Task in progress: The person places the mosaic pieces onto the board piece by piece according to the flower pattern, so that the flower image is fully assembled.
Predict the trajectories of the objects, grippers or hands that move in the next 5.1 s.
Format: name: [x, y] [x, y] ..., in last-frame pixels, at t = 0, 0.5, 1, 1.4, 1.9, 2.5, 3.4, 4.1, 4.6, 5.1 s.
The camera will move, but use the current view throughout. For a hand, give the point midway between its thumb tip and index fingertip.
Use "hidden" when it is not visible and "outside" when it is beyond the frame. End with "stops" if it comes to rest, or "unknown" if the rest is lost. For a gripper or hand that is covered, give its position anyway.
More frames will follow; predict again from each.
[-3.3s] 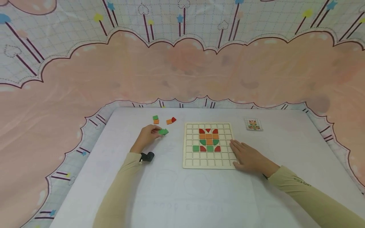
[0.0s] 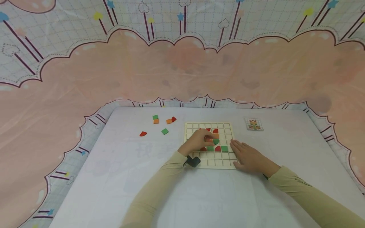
orange square tile: [169, 121] [169, 121] [169, 121] [169, 121] [169, 121] [169, 123] [193, 143] [203, 155] stops
left hand: [211, 141] [178, 126] [162, 126] [161, 126] [164, 121] [166, 123] [190, 144] [199, 155] stops

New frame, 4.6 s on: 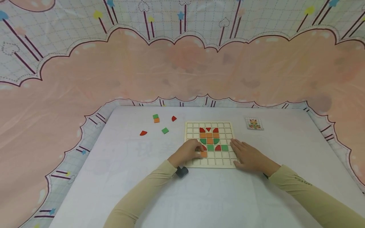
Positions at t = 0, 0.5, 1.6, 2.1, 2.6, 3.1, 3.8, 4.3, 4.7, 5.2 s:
green square tile: [165, 130] [165, 130] [165, 130] [165, 130] [165, 131] [166, 131] [200, 146] [211, 152] stops
left hand: [200, 155] [199, 155] [156, 119] [157, 125] [162, 131] [162, 132] [196, 146] [206, 154] [206, 154] [201, 148]

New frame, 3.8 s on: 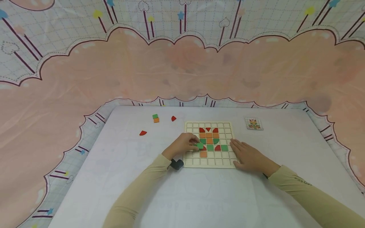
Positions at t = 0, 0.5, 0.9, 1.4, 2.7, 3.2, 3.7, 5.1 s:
green square tile: [200, 146] [210, 152] stops
orange square tile: [156, 120] [156, 120] [156, 120] [156, 120] [156, 120] [156, 120] [160, 123] [162, 126]
left hand: [195, 146] [206, 154] [205, 154] [200, 148] [155, 122] [152, 121] [156, 123] [159, 126]

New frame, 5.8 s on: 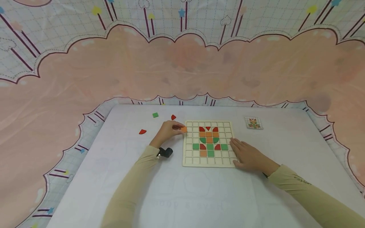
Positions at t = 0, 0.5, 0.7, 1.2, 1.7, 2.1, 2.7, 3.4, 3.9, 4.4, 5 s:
orange square tile: [184, 130] [208, 144] [214, 149] [217, 152] stops
left hand: [181, 130] [205, 146] [211, 150] [214, 153] [213, 154] [208, 148] [176, 117] [171, 119] [170, 123] stops

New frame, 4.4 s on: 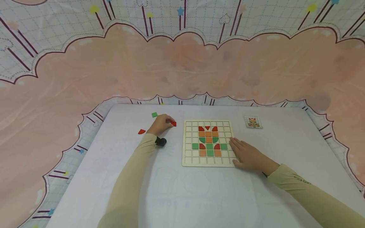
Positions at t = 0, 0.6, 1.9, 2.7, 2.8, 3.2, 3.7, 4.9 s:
red quarter-circle tile: [174, 124] [173, 124] [196, 152] stops
left hand: [170, 124] [170, 124] [192, 152] [192, 152] [191, 152] [180, 139] [150, 125] [137, 132]

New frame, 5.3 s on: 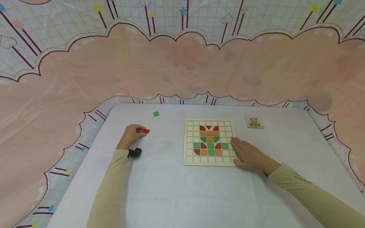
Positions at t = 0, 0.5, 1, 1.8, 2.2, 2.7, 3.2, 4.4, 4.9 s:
red quarter-circle tile: [146, 132] [166, 133] [198, 141] [224, 151] stops
left hand: [142, 132] [162, 134] [194, 143] [221, 153] [223, 153] [223, 152] [223, 152] [200, 133] [165, 112]

